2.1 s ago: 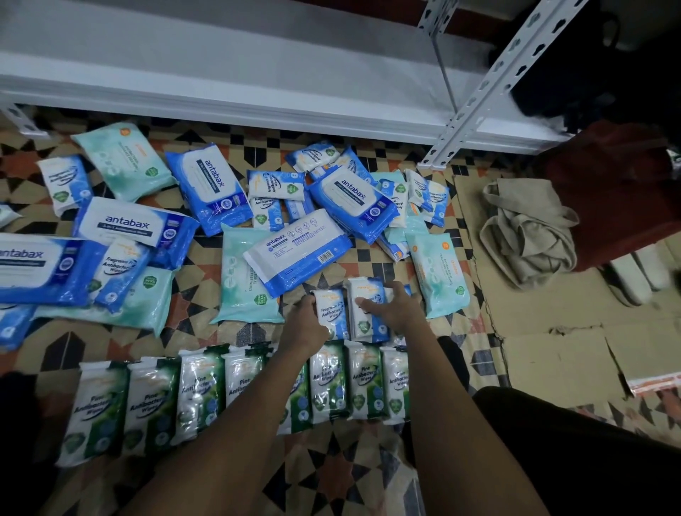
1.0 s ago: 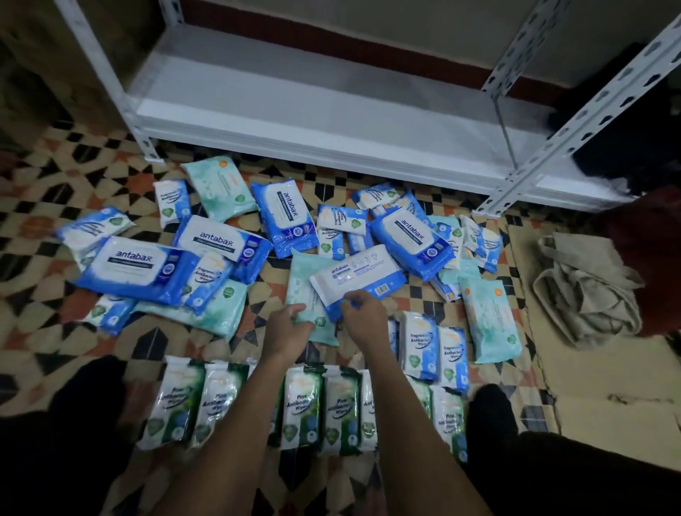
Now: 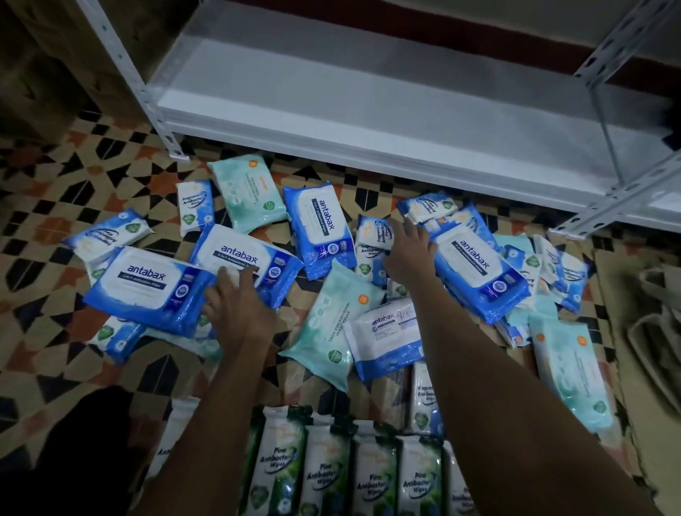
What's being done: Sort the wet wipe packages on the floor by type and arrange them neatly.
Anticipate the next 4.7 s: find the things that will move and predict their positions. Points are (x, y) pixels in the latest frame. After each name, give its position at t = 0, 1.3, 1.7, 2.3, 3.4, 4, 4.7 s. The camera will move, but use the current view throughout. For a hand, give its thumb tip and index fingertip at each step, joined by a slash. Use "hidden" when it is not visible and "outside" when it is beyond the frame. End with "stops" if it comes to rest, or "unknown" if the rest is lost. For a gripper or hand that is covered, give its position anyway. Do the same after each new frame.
small blue-white wipe pack: (425, 399) (425, 399) (425, 399) (425, 399) (425, 399) (465, 412) (471, 401)
large blue antabax pack with barcode: (387, 336) (406, 320) (318, 278) (320, 283) stops
small blue-white wipe pack: (221, 298) (354, 354) (303, 346) (305, 385) (316, 376) (396, 400) (396, 390)
small blue-white wipe pack: (381, 234) (435, 340) (372, 293) (408, 356) (384, 387) (429, 397) (429, 397)
left hand: (262, 309)/(249, 271) (368, 328)/(364, 301) (302, 316)/(291, 299) (297, 341)/(298, 345) (315, 367)/(305, 332) (395, 393)/(386, 362) (390, 390)/(378, 357)
right hand: (388, 257)/(392, 219) (401, 334)/(445, 347) (348, 314)/(375, 299) (382, 379)/(416, 367) (393, 404)/(405, 370) (485, 385)/(472, 367) (455, 399)/(476, 371)

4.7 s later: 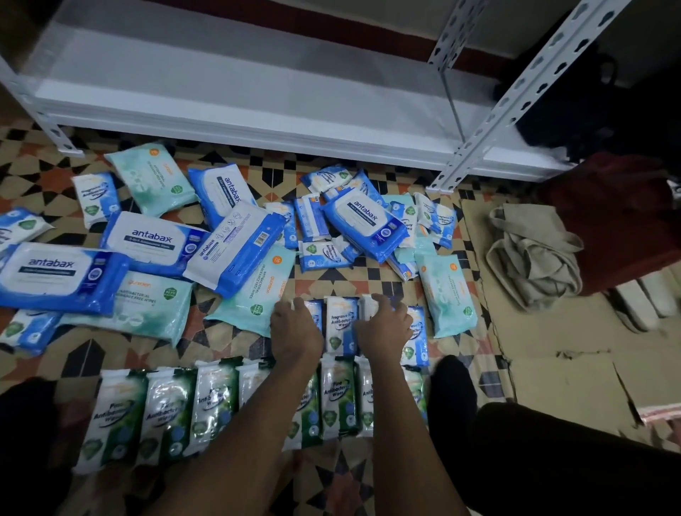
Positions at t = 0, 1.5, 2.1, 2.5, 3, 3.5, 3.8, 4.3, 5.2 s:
large blue antabax pack with barcode: (234, 249) (234, 249) (246, 237) (236, 233) (181, 227) stops
mint green wipe pack: (259, 291) (259, 291) (258, 288) (253, 280) (244, 228) stops
small blue-white wipe pack: (309, 321) (344, 323) stops
small blue-white wipe pack: (283, 221) (283, 221) (283, 221) (283, 221) (283, 221) (286, 221) (286, 224) (291, 283) (253, 315)
small blue-white wipe pack: (327, 253) (327, 253) (327, 253) (327, 253) (327, 253) (325, 254) (325, 254) (360, 271) (304, 326)
left hand: (309, 329)/(297, 305) (340, 312)/(323, 305) (256, 280)/(211, 234) (247, 251)/(211, 220) (205, 241)/(186, 221) (281, 241)/(292, 217) (274, 253)/(289, 221) (308, 309)/(300, 287) (273, 324)/(246, 308)
right hand: (359, 322)/(374, 299) (376, 314)/(372, 295) (257, 285)/(273, 287) (266, 276)/(275, 279) (277, 240)/(273, 234) (314, 263)/(313, 240) (316, 269)/(313, 242) (367, 233)/(385, 253) (304, 328)/(320, 339)

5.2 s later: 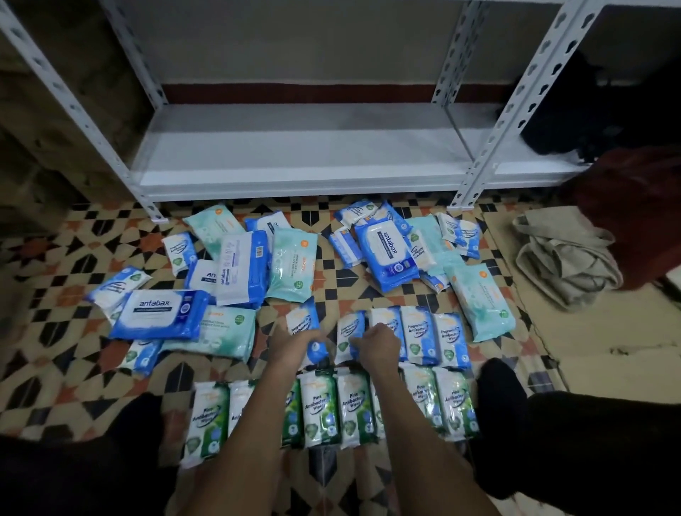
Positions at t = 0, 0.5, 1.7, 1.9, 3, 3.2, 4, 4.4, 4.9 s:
small blue-white wipe pack: (306, 330) (325, 331) (350, 334) (352, 336) stops
small blue-white wipe pack: (346, 247) (346, 247) (346, 247) (346, 247) (346, 247) (346, 247) (342, 256) (305, 290) (298, 331)
small blue-white wipe pack: (418, 250) (418, 250) (418, 250) (418, 250) (418, 250) (419, 240) (431, 228) (396, 256) (367, 312)
left hand: (324, 333)/(300, 325) (342, 345)/(322, 322) (351, 345)/(336, 338) (350, 350)/(338, 341) (353, 278)/(347, 273) (351, 269)/(344, 264) (330, 247)/(335, 254) (270, 272)/(285, 281) (301, 305)/(297, 311)
right hand: (350, 337)/(365, 345) (382, 330)/(379, 329) (380, 347)/(379, 326) (379, 347)/(379, 327) (408, 271)/(417, 273) (418, 265)/(430, 266) (426, 238)/(430, 241) (391, 262)/(396, 260) (372, 295)/(380, 303)

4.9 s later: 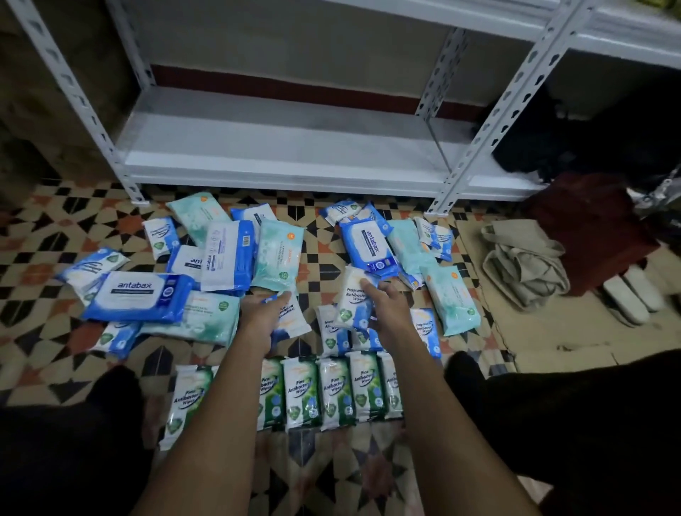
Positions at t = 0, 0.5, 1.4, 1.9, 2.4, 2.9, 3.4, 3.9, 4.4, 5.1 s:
small blue-white wipe pack: (285, 317) (273, 314) (303, 328) stops
small blue-white wipe pack: (355, 299) (351, 321) (334, 318) stops
large blue antabax pack: (138, 297) (138, 297) (138, 297) (138, 297) (138, 297) (138, 297) (138, 297) (143, 297) (233, 246) (229, 242)
small blue-white wipe pack: (116, 338) (116, 338) (116, 338) (116, 338) (116, 338) (116, 338) (116, 338) (127, 333) (135, 314) hidden
left hand: (290, 292)/(285, 298) (274, 321)/(268, 319) (304, 344)/(296, 333) (303, 350)/(295, 320) (299, 341)/(288, 319) (243, 309)/(247, 306) (154, 316)/(153, 310) (147, 340)/(116, 323) (146, 342)/(133, 322) (128, 277)/(73, 273)
right hand: (360, 285)/(365, 293) (350, 319)/(357, 308) (322, 334)/(333, 315) (328, 332)/(335, 320) (335, 336)/(334, 317) (303, 320)/(300, 311) (228, 312)/(220, 312) (171, 300)/(176, 303) (257, 262)/(261, 269) (220, 275)/(224, 258)

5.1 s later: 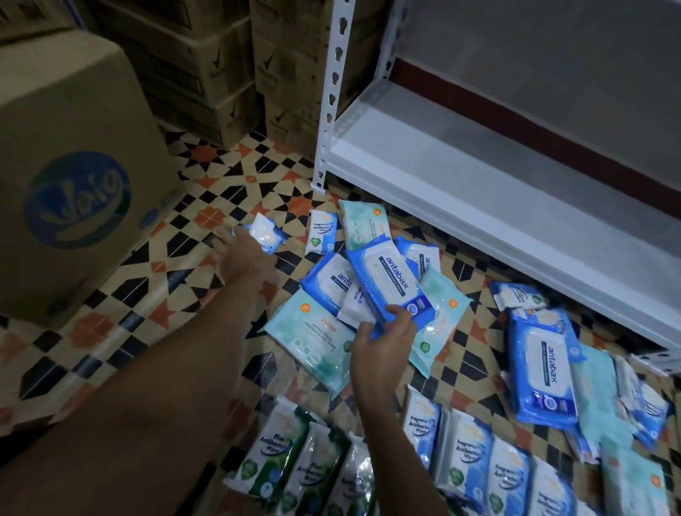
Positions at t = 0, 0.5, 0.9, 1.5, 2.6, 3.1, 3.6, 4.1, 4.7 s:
small blue-white wipe pack: hidden hidden (326, 317) (414, 419) (385, 387) (386, 395) (421, 426) (430, 432) (428, 429)
small blue-white wipe pack: hidden hidden hidden (455, 439) (460, 438) (429, 436) hidden hidden hidden
small blue-white wipe pack: (262, 233) (279, 259) (331, 298) (328, 338) (328, 338) (328, 338) (328, 338) (328, 338) (323, 329)
left hand: (276, 262)/(237, 235) (293, 282)/(256, 255) (341, 336)/(313, 307) (466, 451)/(429, 379) (388, 370)/(384, 380) (389, 378)/(385, 387) (413, 413)/(416, 406) (428, 429)/(434, 411) (353, 355)/(340, 330)
right hand: (371, 324)/(385, 308) (395, 356)/(408, 340) (445, 397)/(461, 382) (473, 427)/(453, 434) (453, 460)/(485, 424) (432, 447)/(443, 467) (470, 467)/(475, 440) (466, 478)/(466, 444) (420, 454)/(430, 420)

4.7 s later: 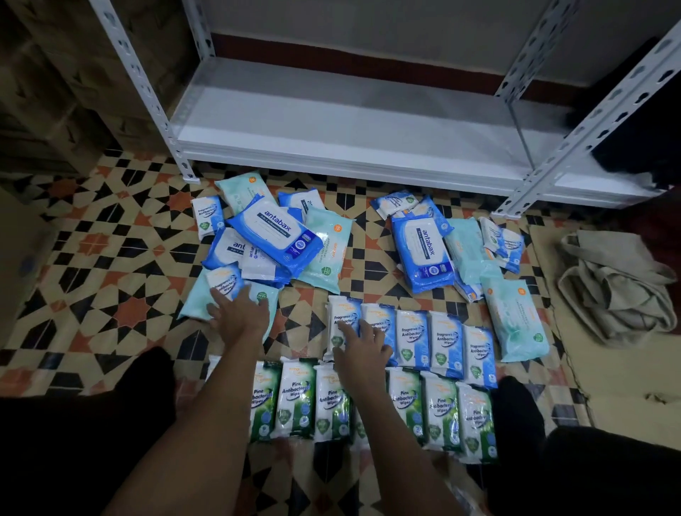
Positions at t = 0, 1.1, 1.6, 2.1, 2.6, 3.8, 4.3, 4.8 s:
large blue antabax pack with barcode: (264, 266) (264, 266) (264, 266) (264, 266) (268, 266) (275, 243) stops
large blue antabax pack: (275, 234) (275, 234) (275, 234) (275, 234) (277, 231) (380, 255) stops
small blue-white wipe pack: (228, 289) (309, 327) stops
small blue-white wipe pack: (208, 216) (208, 216) (208, 216) (208, 216) (208, 216) (209, 208) (204, 214) (245, 241)
small blue-white wipe pack: (395, 203) (395, 203) (395, 203) (395, 203) (395, 203) (395, 203) (390, 205) (365, 211)
left hand: (265, 300)/(249, 286) (310, 347)/(306, 314) (301, 346)/(309, 317) (269, 297)/(269, 284) (268, 268)/(252, 251) (237, 217)/(230, 209) (220, 222)/(190, 209) (270, 254)/(238, 239)
right hand: (339, 346)/(341, 320) (341, 348)/(341, 324) (339, 348)/(341, 323) (334, 291)/(334, 287) (300, 244)/(305, 255) (384, 229)/(388, 229) (373, 219)/(377, 198) (366, 219)/(358, 194)

